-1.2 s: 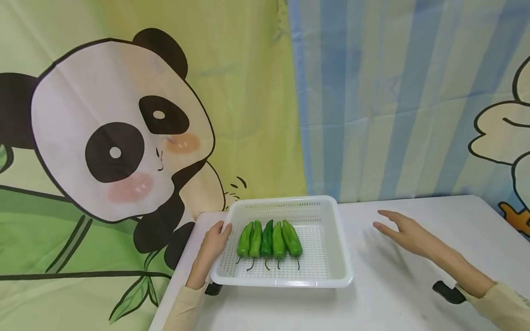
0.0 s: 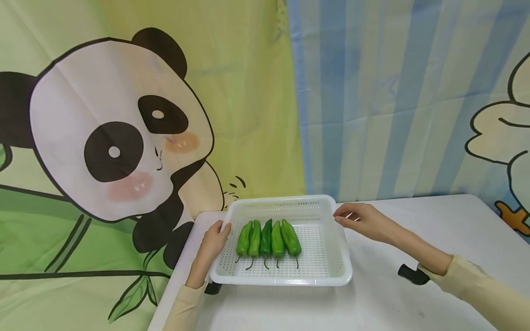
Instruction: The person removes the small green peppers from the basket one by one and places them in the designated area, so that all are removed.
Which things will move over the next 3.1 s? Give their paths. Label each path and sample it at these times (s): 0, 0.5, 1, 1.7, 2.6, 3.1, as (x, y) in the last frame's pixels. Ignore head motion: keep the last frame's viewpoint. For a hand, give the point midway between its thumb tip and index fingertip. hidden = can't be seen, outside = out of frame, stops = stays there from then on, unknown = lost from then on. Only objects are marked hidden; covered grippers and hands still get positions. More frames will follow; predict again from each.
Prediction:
right hand: (335, 221) (318, 223) (305, 219) (290, 222) (288, 231) (286, 232)

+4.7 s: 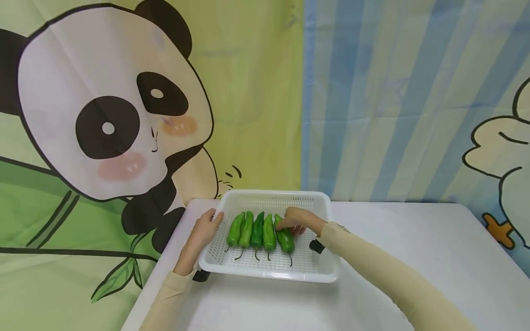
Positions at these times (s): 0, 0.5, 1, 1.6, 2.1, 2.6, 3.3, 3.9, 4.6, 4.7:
green pepper: (284, 234) (284, 234) (285, 234) (286, 234) (286, 234) (290, 233) (304, 226) (320, 223) (341, 219) (343, 219)
right hand: (280, 231) (279, 231) (279, 230) (281, 230) (281, 229) (286, 228) (300, 220) (315, 217) (335, 213) (338, 213)

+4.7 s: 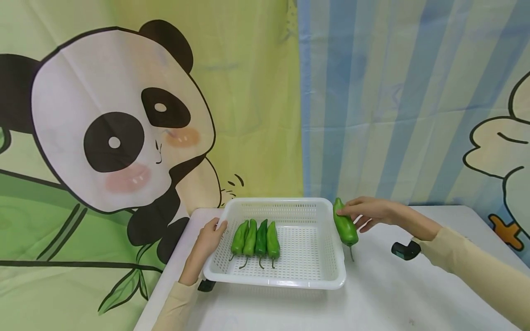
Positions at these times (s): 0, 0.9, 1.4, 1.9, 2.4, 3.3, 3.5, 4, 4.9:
green pepper: (345, 223) (359, 229) (359, 235) stops
right hand: (340, 217) (356, 222) (357, 230) (356, 232) (357, 231) (358, 230) (359, 227) (361, 219) (343, 208)

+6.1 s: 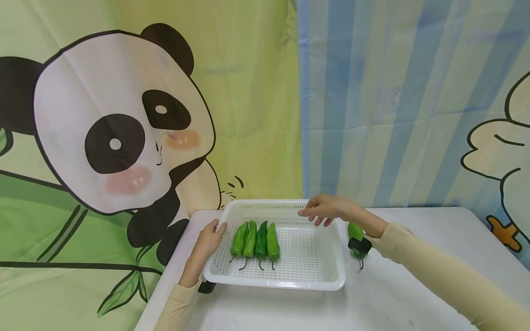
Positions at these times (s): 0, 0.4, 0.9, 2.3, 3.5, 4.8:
green pepper: (272, 242) (272, 242) (272, 242) (273, 243) (278, 243) (284, 240)
right hand: (301, 216) (291, 225) (282, 232) (269, 245) (273, 244) (279, 241)

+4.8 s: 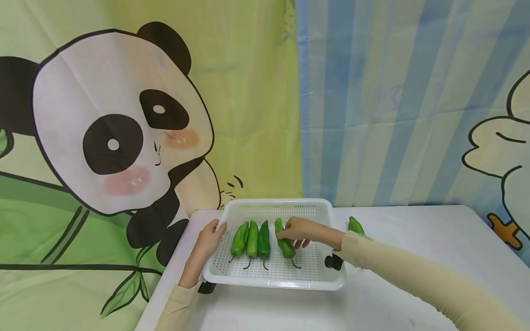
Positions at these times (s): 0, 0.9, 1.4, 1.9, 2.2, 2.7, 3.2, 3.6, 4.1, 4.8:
green pepper: (284, 240) (293, 236) (296, 239) (307, 230) (316, 226) (333, 226) (348, 222) (361, 223) (371, 228) (374, 238)
right hand: (279, 241) (288, 237) (292, 240) (302, 230) (311, 224) (328, 223) (345, 219) (360, 216) (370, 222) (373, 232)

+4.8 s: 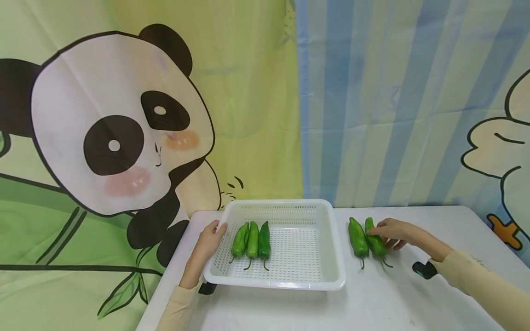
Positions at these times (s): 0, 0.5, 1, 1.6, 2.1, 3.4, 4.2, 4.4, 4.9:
right hand: (373, 232) (372, 238) (374, 237) (372, 236) (373, 237) (373, 231) (376, 220) (374, 218) (362, 216)

